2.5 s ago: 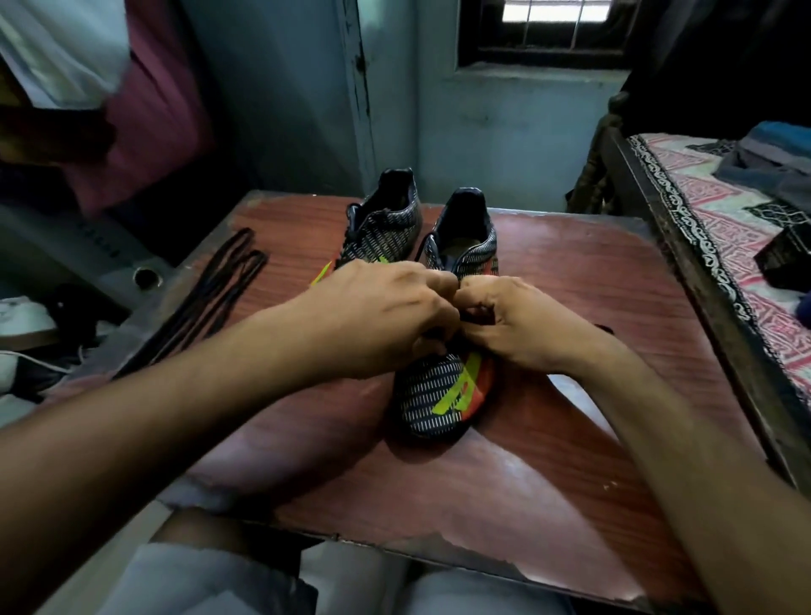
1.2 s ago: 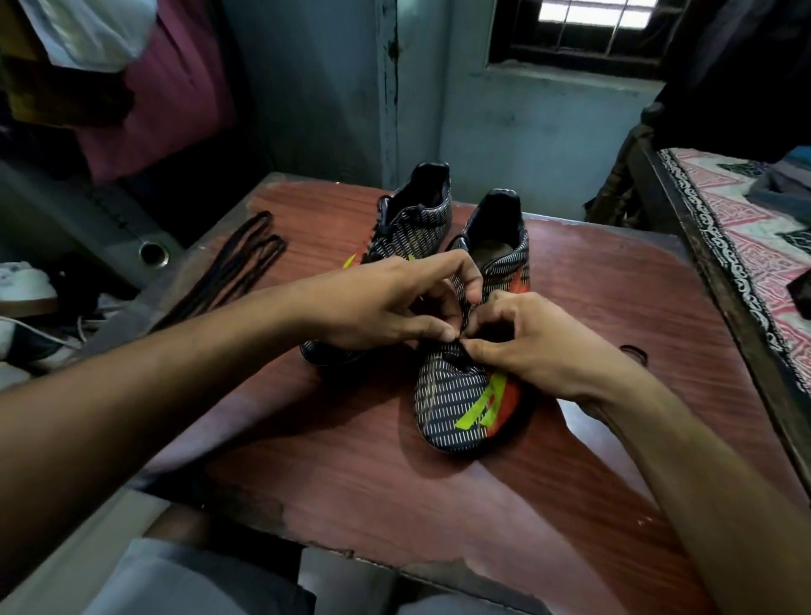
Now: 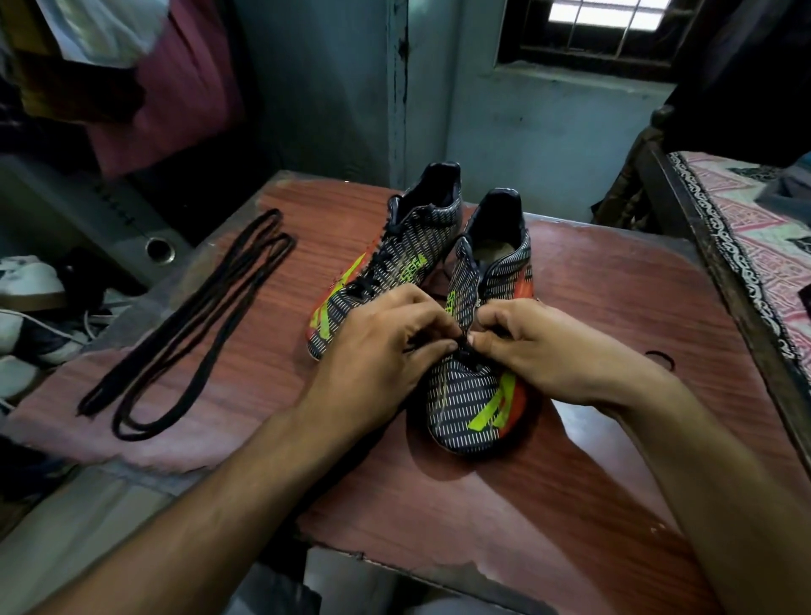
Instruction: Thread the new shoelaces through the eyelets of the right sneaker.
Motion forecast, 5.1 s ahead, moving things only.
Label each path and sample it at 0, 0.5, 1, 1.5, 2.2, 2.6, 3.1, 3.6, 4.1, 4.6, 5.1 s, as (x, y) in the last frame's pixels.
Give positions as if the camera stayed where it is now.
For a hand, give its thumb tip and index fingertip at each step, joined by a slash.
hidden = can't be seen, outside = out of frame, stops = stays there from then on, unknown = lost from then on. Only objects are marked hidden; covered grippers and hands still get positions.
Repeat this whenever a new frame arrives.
black patterned sneaker with neon stripes: (479, 332) (481, 333) (493, 337) (495, 343) (501, 341) (533, 359) stops
black shoelace: (464, 342) (468, 345) (473, 345) (478, 344) (552, 300) (596, 265) (572, 297) (529, 318) (488, 325) (458, 383) (460, 378)
left hand: (450, 342)/(453, 331) (459, 339)/(461, 329) (467, 342)/(460, 341) (456, 350)/(468, 318) (447, 365)/(487, 307) (567, 272)/(566, 269) (463, 358)/(462, 363) (556, 347)/(548, 325) (406, 369)/(384, 375) (512, 314)/(522, 313) (513, 318)/(518, 290)
right hand: (466, 336)/(497, 357) (470, 347)/(488, 357) (472, 343)/(487, 353) (480, 342)/(488, 348) (544, 272)/(578, 309) (627, 202)/(625, 266) (671, 216)/(674, 280) (551, 244)/(565, 309) (552, 246)/(586, 307) (516, 263)/(558, 321) (515, 263)/(523, 321)

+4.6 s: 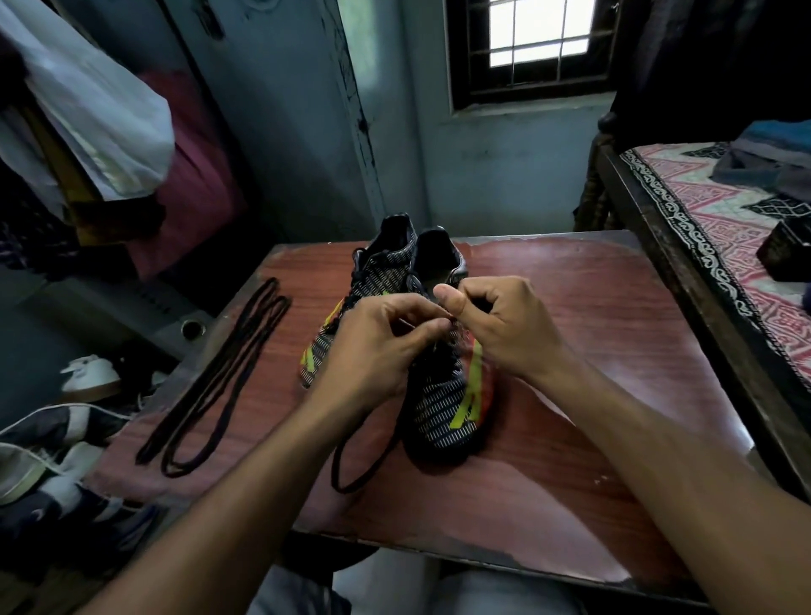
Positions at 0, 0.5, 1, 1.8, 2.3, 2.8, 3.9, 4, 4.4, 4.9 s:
black shoelace: (412, 387) (413, 383) (444, 357) (453, 346) (450, 348) (452, 348) (453, 344) (456, 336) (515, 312) (495, 294)
left hand: (445, 325)/(450, 322) (446, 327)/(448, 305) (436, 339)/(439, 336) (448, 341)/(451, 341) (446, 345)/(447, 339) (445, 345)/(448, 334) (452, 344)/(447, 336) (456, 354)/(443, 324) (451, 367)/(437, 302) (451, 382)/(409, 290)
right hand: (439, 285)/(482, 323) (437, 285)/(454, 329) (457, 344)/(431, 318) (463, 341)/(460, 319) (462, 348)/(465, 339) (464, 349)/(462, 337) (458, 348)/(466, 344) (464, 339)/(475, 336) (538, 231)/(536, 249) (522, 234)/(506, 252)

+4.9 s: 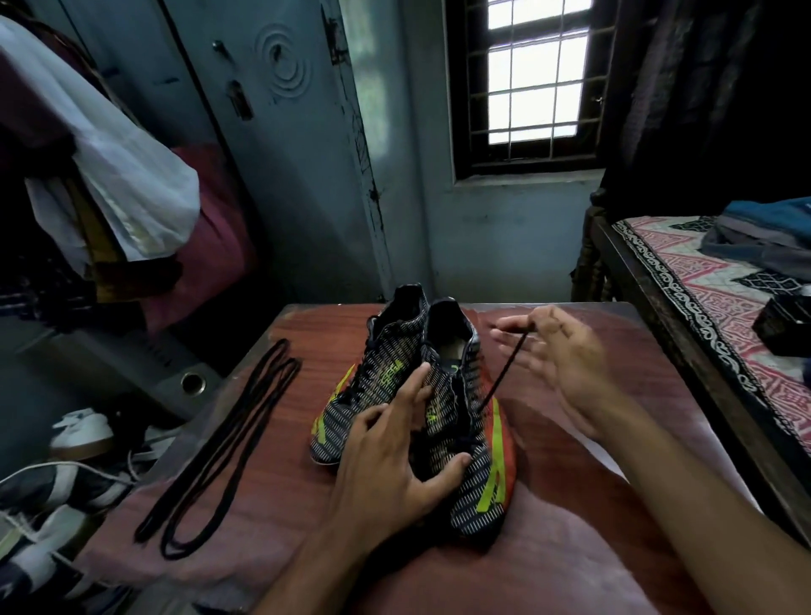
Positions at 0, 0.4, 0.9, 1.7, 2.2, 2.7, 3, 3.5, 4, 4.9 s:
black shoelace: (507, 368) (501, 397) (531, 370) (519, 380) (464, 428) (462, 414) (463, 415) (464, 415) (460, 402) (469, 408)
left hand: (466, 460)/(424, 364) (463, 455)/(427, 366) (465, 458)/(440, 378) (449, 442)/(455, 415) (443, 443)/(451, 423) (444, 415)/(440, 423) (452, 412)/(447, 424) (463, 414)/(458, 417) (451, 406)/(452, 408) (465, 408)/(463, 398)
right hand: (531, 311)/(517, 328) (499, 379)/(528, 386) (591, 302)/(575, 327) (524, 344)/(530, 335) (475, 425)/(490, 421) (477, 414)/(499, 416) (477, 413)/(495, 415) (469, 404)/(471, 401) (461, 401)/(472, 383) (489, 410)/(471, 397)

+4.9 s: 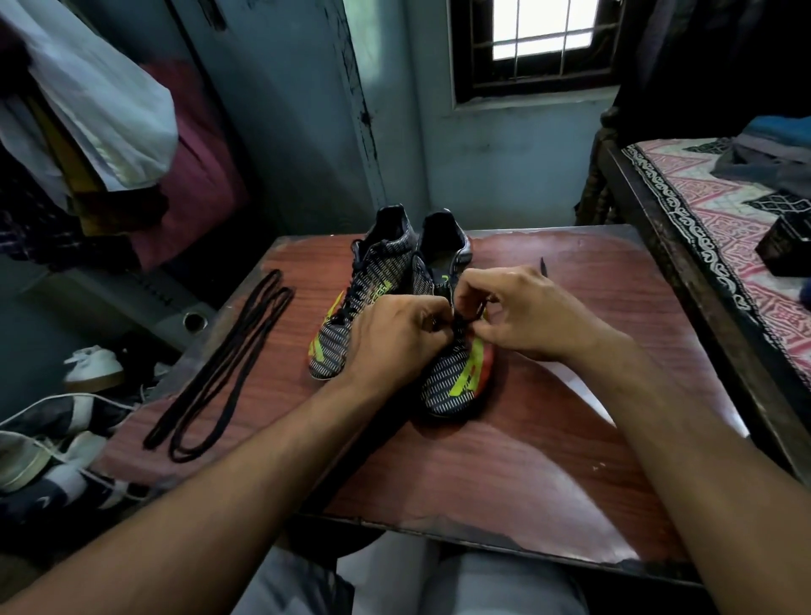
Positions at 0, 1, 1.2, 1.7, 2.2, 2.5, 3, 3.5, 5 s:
black shoelace: (459, 325) (446, 294) (449, 293) (468, 279) (458, 301) (462, 315) (466, 303) (466, 316) (481, 335)
left hand: (455, 325)/(453, 316) (417, 259)/(423, 256) (436, 248)/(445, 235) (374, 319)/(377, 334) (445, 281)/(447, 279) (407, 321)/(404, 311) (467, 287)/(450, 282) (437, 315)/(451, 310) (458, 338)/(453, 301)
right hand: (479, 326)/(461, 313) (475, 300)/(473, 289) (458, 287)/(466, 234) (540, 261)/(519, 229) (460, 297)/(465, 301) (493, 294)/(493, 295) (463, 297)/(454, 271) (496, 305)/(478, 310) (479, 326)/(472, 326)

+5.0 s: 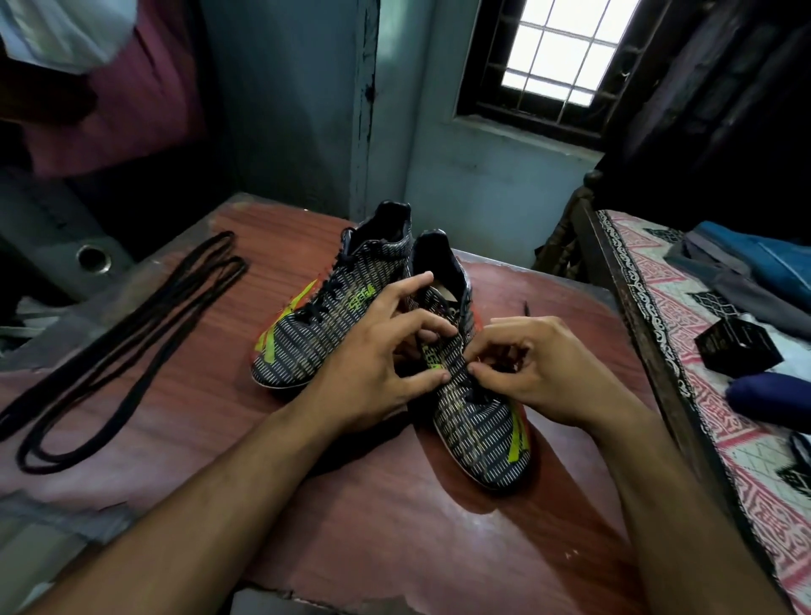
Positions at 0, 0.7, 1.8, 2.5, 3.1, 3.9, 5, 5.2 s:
black patterned sneaker with neon stripes: (464, 368) (463, 365) (461, 362) (463, 354) (467, 351) (461, 362) stops
black shoelace: (471, 378) (472, 372) (426, 362) (416, 359) (415, 346) (408, 383) (578, 350) (595, 280)
left hand: (446, 375)/(451, 332) (451, 372)/(451, 350) (396, 310)/(404, 309) (389, 279)/(389, 290) (337, 269)/(345, 272) (420, 357)/(389, 369) (550, 293)/(582, 312) (525, 238)/(580, 228)
right hand: (470, 366)/(465, 365) (468, 364)/(466, 365) (460, 404)/(456, 309) (456, 391)/(464, 299) (457, 384)/(471, 293) (490, 344)/(484, 342) (488, 343)/(480, 345) (490, 309)/(485, 284)

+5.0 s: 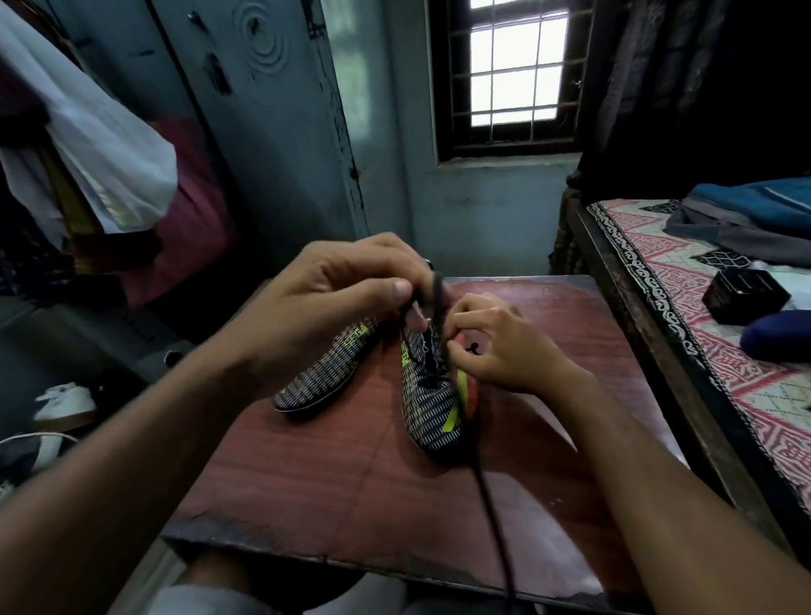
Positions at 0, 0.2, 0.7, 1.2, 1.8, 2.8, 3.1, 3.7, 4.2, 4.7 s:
black shoelace: (441, 323) (478, 275) (457, 291) (455, 334) (458, 346) (450, 365) (452, 364) (453, 366) (450, 367) (397, 382)
left hand: (411, 292)/(435, 299) (419, 260)/(454, 243) (413, 310)/(436, 263) (378, 398)/(397, 362) (430, 345)/(418, 315) (434, 350)/(429, 324) (435, 348)/(433, 335) (434, 350)/(431, 340) (436, 349)/(433, 342) (365, 288)/(369, 293)
right hand: (445, 343)/(445, 347) (411, 314)/(411, 298) (487, 269)/(470, 275) (518, 275)/(491, 280) (468, 314)/(458, 302) (455, 348)/(449, 343) (453, 349)/(451, 345) (455, 349)/(453, 346) (446, 350)/(445, 345) (433, 349)/(445, 342)

